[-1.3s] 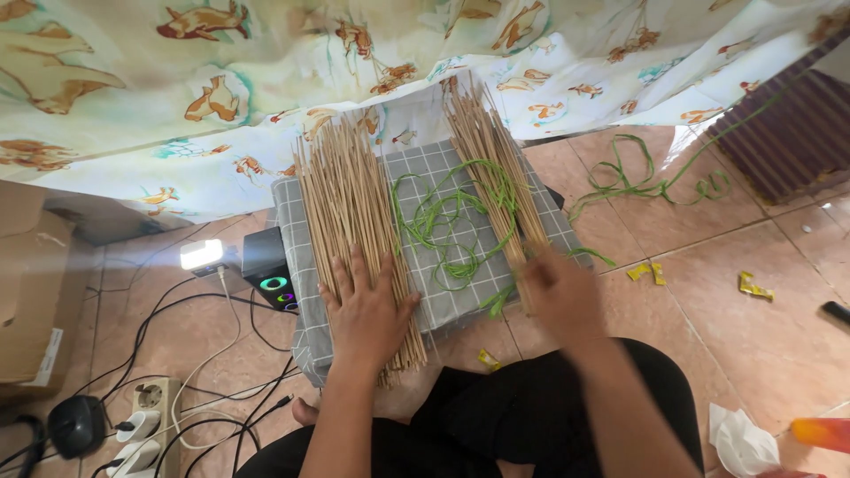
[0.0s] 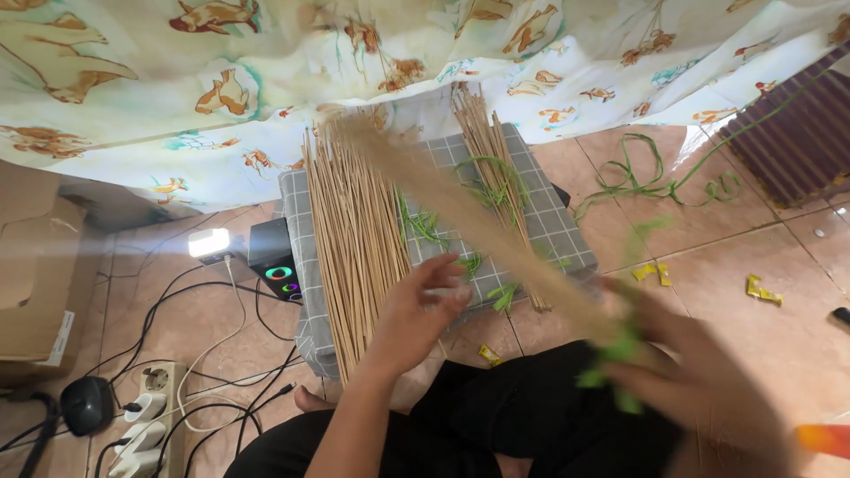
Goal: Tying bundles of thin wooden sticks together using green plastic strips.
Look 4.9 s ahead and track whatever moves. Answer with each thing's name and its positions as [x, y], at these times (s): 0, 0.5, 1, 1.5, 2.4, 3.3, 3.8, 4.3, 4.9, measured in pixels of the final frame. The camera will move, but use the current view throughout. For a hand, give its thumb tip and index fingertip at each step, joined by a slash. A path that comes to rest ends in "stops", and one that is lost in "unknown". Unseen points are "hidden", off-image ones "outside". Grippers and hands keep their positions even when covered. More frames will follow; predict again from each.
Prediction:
bundle of thin wooden sticks: [471, 226] [286, 223] [263, 224] [268, 222] [271, 232] [254, 243] [311, 207] [319, 216] [225, 245]
green plastic strip: [622, 348] [427, 312] [427, 323] [416, 326] [421, 327] [413, 330] [434, 353] [428, 361] [397, 327]
left hand: [463, 296]/[450, 254] [352, 251]/[376, 248] [368, 250]/[390, 250] [349, 244]/[377, 246] [356, 248]/[373, 260] [329, 248]/[354, 263] [384, 246]/[389, 261] [376, 244]/[396, 263] [283, 251]/[322, 255]
right hand: [612, 377]/[602, 282] [449, 320]/[443, 275] [452, 328]/[457, 260] [466, 333]/[479, 336] [443, 328]/[436, 322] [440, 338]/[421, 311] [438, 365]/[422, 342] [442, 419]/[421, 379] [448, 316]/[443, 320]

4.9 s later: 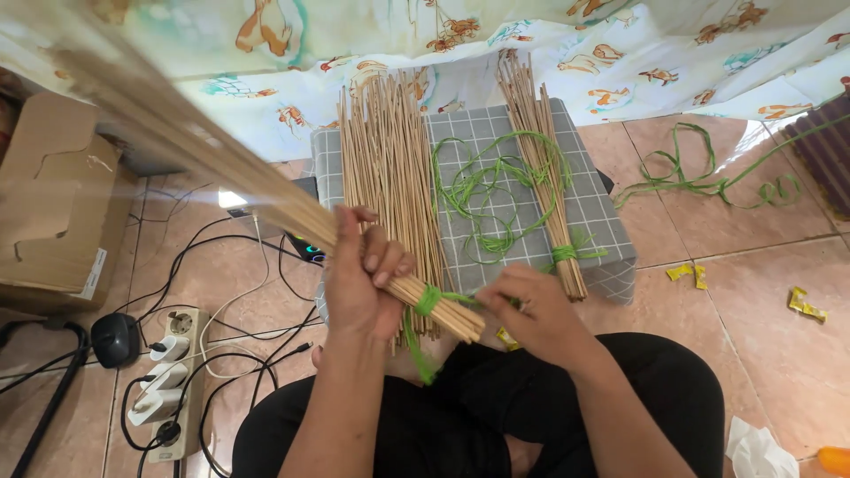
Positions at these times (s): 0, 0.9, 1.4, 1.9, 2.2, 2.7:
bundle of thin wooden sticks: [272, 197] [323, 195] [240, 223] [171, 260] [149, 272] [232, 243]
green plastic strip: [430, 301] [458, 313] [471, 272] [384, 241] [361, 236] [457, 266]
left hand: [329, 210]/[367, 219] [361, 215]/[396, 238] [322, 216]/[355, 231] [197, 232]/[238, 234] [165, 242]/[207, 249] [281, 219]/[322, 239]
right hand: [485, 297]/[479, 301] [470, 311]/[448, 292] [512, 278]/[505, 265] [672, 226]/[671, 222] [734, 230]/[733, 213] [449, 293]/[463, 232]

